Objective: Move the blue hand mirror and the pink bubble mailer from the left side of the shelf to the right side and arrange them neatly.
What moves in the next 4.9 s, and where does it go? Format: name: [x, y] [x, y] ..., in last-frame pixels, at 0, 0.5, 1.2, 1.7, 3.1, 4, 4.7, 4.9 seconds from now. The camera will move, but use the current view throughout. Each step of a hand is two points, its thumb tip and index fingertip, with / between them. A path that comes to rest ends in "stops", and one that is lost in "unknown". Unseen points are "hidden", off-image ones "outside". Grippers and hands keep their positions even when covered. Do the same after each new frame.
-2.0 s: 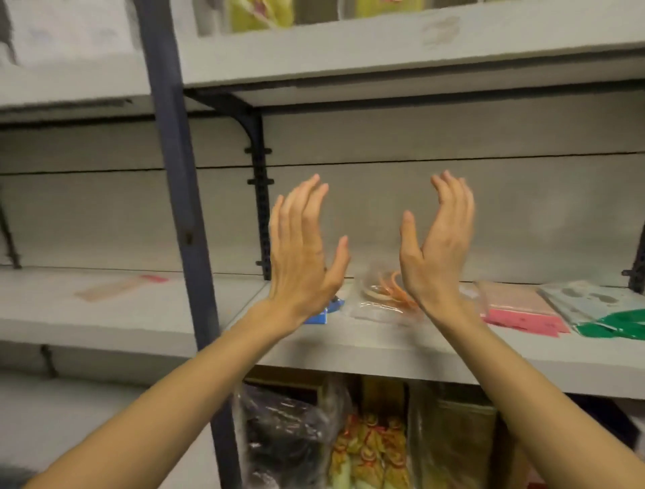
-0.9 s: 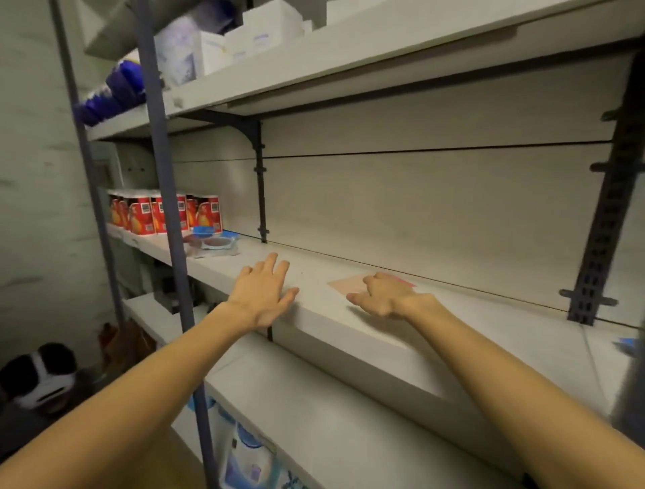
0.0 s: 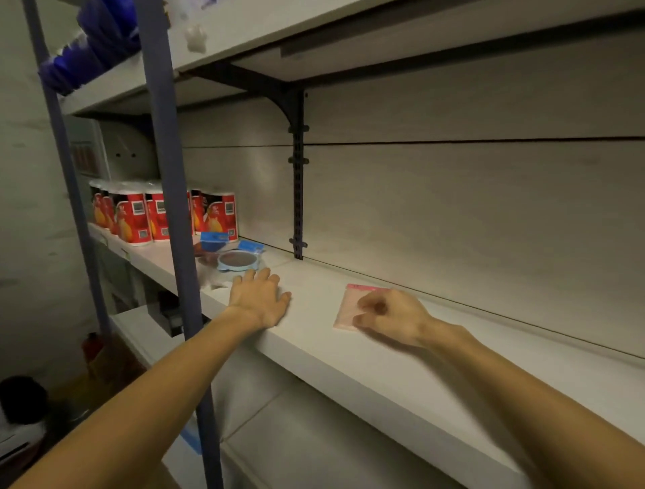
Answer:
blue hand mirror in clear wrapper: [237, 261] [251, 263] [275, 272] [277, 264] [266, 261] [574, 237] hidden hidden
pink quilted bubble mailer: [361, 307] [328, 289] [338, 296] [337, 296] [327, 299] hidden hidden hidden
left hand: [290, 291]/[275, 281] [272, 273]/[266, 275] [282, 271]/[261, 267] [282, 254]/[271, 256] [267, 244]/[263, 244] [522, 226]/[500, 182] unknown
right hand: [356, 320]/[359, 306] [310, 290]/[311, 296] [311, 289]/[351, 286] [321, 288]/[348, 279] [311, 281]/[341, 280] unknown

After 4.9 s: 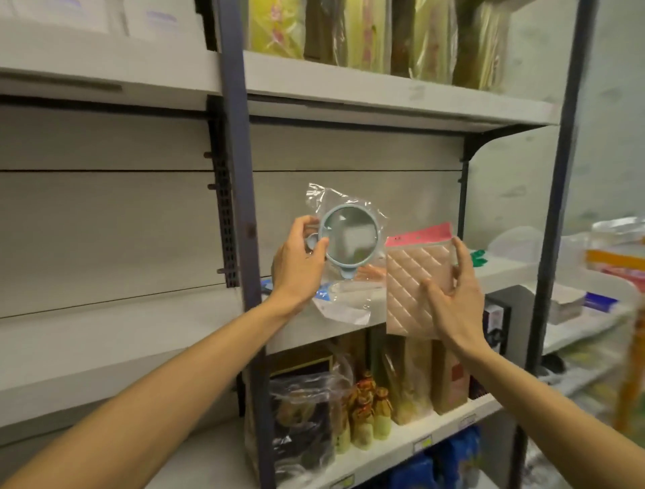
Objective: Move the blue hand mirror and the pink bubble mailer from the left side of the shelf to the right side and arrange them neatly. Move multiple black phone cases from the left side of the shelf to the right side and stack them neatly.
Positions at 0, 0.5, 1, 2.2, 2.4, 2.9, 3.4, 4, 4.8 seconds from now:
blue hand mirror in clear wrapper: [348, 242] [360, 239] [361, 257] [385, 266] [384, 264] [392, 262] [392, 262] hidden hidden
pink quilted bubble mailer: [418, 282] [455, 245] [436, 248] [416, 262] [414, 262] [413, 262] [413, 262] hidden hidden
left hand: [325, 236]/[319, 218] [342, 237]/[337, 234] [356, 251]/[337, 250] [408, 265]/[390, 267] [408, 263]/[388, 268] [383, 230]/[360, 223] [290, 193]/[270, 144] outside outside
right hand: [425, 278]/[452, 234] [466, 241]/[483, 212] [437, 243]/[443, 221] [423, 253]/[417, 246] [423, 253]/[415, 259] [418, 218]/[417, 204] [375, 159]/[389, 131] [44, 328]/[38, 280] outside

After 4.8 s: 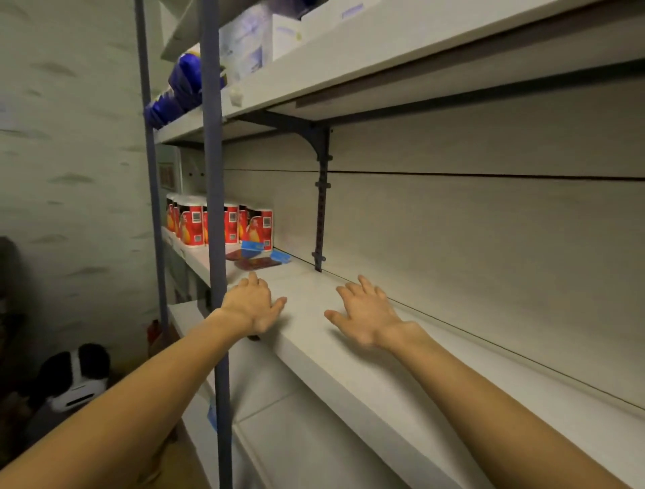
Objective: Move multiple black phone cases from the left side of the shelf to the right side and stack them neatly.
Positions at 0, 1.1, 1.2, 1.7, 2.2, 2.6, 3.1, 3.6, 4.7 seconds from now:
black-backed purple phone case with blue tag: [245, 252] [245, 252] [245, 252] [245, 252] [237, 255] [240, 257] [237, 252] [222, 245] [457, 315]
black-backed purple phone case with blue tag: [261, 262] [261, 262] [261, 262] [261, 262] [262, 263] [266, 264] [267, 273] [274, 262] [547, 364]
left hand: [286, 296]/[261, 284] [201, 251]/[201, 230] [208, 259]/[208, 240] [231, 261]/[234, 253] [233, 256]/[221, 254] [235, 258]/[224, 257] [223, 259]/[217, 245] [200, 249]/[200, 240] [408, 334]/[414, 295]
right hand: [328, 308]/[339, 289] [244, 264]/[253, 253] [244, 266]/[255, 254] [256, 267]/[264, 262] [247, 263]/[277, 273] [246, 267]/[276, 275] [276, 272]/[282, 274] [290, 256]/[298, 253] [641, 377]/[640, 339]

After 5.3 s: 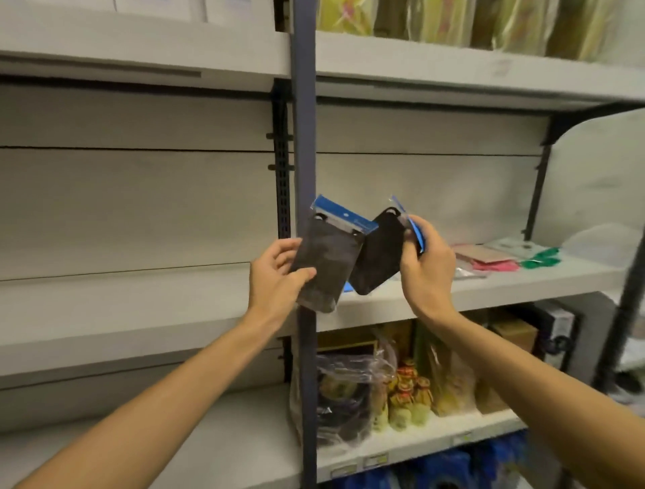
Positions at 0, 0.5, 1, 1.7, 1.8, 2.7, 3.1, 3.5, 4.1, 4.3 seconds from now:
black-backed purple phone case with blue tag: [328, 258] [362, 279] [354, 275] [358, 271] [360, 273] [353, 268] [326, 239] [332, 253] [329, 273] [329, 270]
black-backed purple phone case with blue tag: [380, 251] [415, 252] [363, 250] [357, 260] [358, 260] [352, 266] [323, 243] [308, 241] [315, 263] [315, 261]
left hand: [313, 272]/[305, 246] [358, 282]/[338, 266] [333, 256]/[323, 253] [380, 270]/[347, 258] [385, 275]/[349, 258] [338, 290]/[334, 265] [328, 254]/[322, 247] [326, 251]/[314, 243] [323, 271]/[311, 260] [322, 269]/[312, 258]
right hand: [409, 233]/[406, 216] [442, 236]/[440, 233] [384, 233]/[384, 236] [373, 256]/[364, 245] [372, 260]/[364, 245] [382, 249]/[369, 242] [376, 258]/[364, 254] [384, 277]/[374, 276] [359, 274]/[353, 258] [363, 257]/[360, 255]

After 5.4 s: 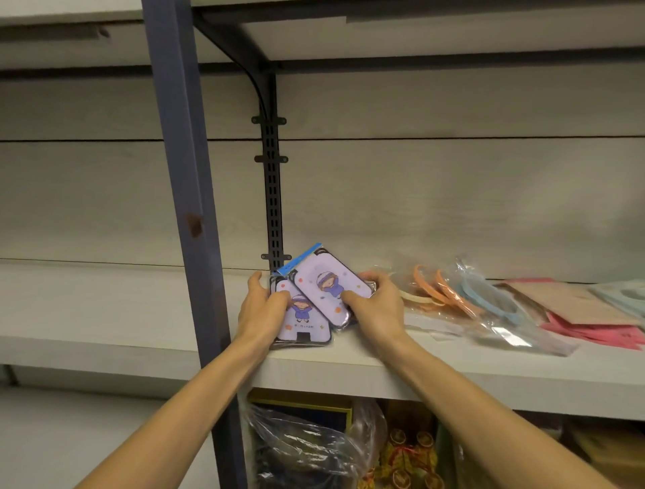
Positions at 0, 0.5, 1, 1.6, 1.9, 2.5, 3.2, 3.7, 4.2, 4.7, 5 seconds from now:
black-backed purple phone case with blue tag: [301, 319] [293, 339] hidden hidden hidden hidden hidden hidden hidden hidden hidden
purple cartoon phone case with blue tag: [329, 286] [294, 308] [293, 310] [292, 314] [288, 328] hidden hidden hidden hidden hidden hidden
purple cartoon phone case with blue tag: hidden [330, 293] [330, 283] [324, 296] [316, 315] [303, 314] [305, 316] [286, 312] hidden hidden hidden
purple cartoon phone case with blue tag: hidden hidden hidden hidden [339, 289] [333, 287] [345, 294] [321, 307] [311, 304] stops
purple cartoon phone case with blue tag: hidden hidden hidden hidden hidden hidden hidden [356, 305] [338, 287] [361, 257] [346, 294]
left hand: [284, 296]/[261, 269] [275, 294]/[249, 272] [275, 292]/[249, 272] [284, 285]/[259, 267] [293, 292]/[258, 271] [273, 291]/[247, 275] [288, 293]/[271, 272] [295, 291]/[259, 270] [279, 289]/[257, 277] [283, 287]/[254, 275] [295, 281]/[275, 267]
right hand: [345, 295]/[356, 279] [334, 294]/[343, 289] [350, 289]/[344, 288] [343, 310]/[336, 303] [341, 317]/[344, 312] [327, 308]/[350, 291] [355, 262]/[358, 255] [319, 270]/[323, 257] [331, 305]/[349, 278] [383, 224]/[389, 216] [346, 257]/[343, 253]

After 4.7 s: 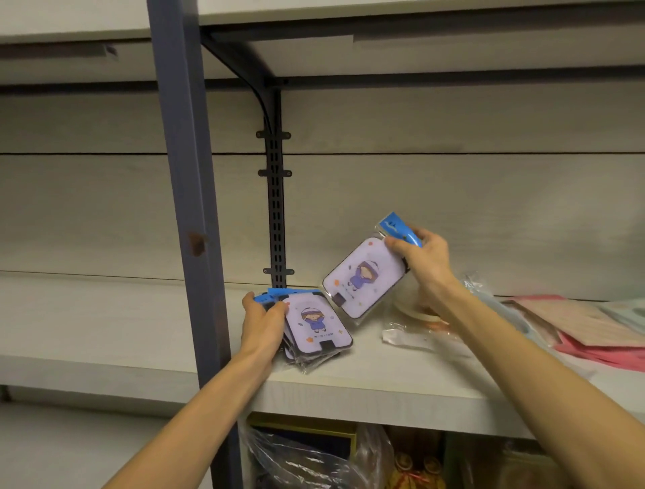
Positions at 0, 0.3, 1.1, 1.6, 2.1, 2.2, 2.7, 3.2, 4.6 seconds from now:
purple cartoon phone case with blue tag: [315, 322] [312, 322] [302, 283] hidden hidden hidden hidden hidden hidden
purple cartoon phone case with blue tag: [365, 274] [350, 313] [340, 310] [343, 307] [337, 306] [334, 305] [330, 314] [330, 315] [312, 303]
left hand: [285, 306]/[256, 292] [297, 300]/[277, 284] [329, 305]/[273, 236] [329, 283]/[329, 251] [327, 272]/[326, 262] [324, 275]/[321, 273] [318, 288]/[310, 290] [330, 359]/[320, 311] [295, 335]/[308, 301]
right hand: [388, 241]/[393, 233] [350, 275]/[347, 271] [342, 300]/[349, 276] [357, 284]/[353, 266] [352, 279]/[351, 265] [345, 281]/[344, 277] [341, 286]/[349, 300] [349, 360]/[350, 310] [331, 331]/[331, 296]

